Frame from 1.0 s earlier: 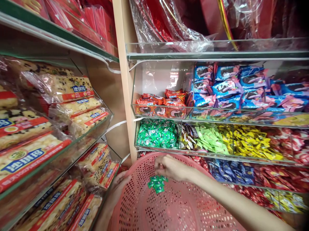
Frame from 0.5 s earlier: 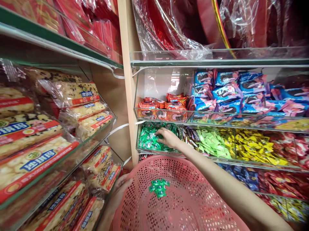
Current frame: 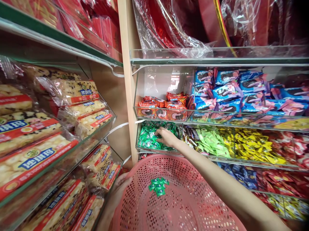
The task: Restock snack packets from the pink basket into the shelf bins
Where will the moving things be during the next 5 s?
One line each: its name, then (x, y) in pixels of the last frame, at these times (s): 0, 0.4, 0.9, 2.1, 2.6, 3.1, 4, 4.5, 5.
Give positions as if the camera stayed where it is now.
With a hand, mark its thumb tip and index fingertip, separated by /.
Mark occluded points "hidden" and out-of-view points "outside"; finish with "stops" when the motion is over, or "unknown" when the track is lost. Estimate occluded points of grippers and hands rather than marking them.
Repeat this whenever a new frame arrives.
small green wrapped candy: hidden (159, 135) (153, 157) (164, 181) (164, 183) (163, 183) hidden hidden hidden
right hand: (158, 140)/(156, 136) (157, 139)/(157, 135) (154, 161)/(153, 155) (167, 185)/(164, 181) (166, 188)/(162, 183) (166, 189)/(162, 183) (164, 136)/(164, 132) (164, 137)/(164, 133) (161, 135)/(160, 133)

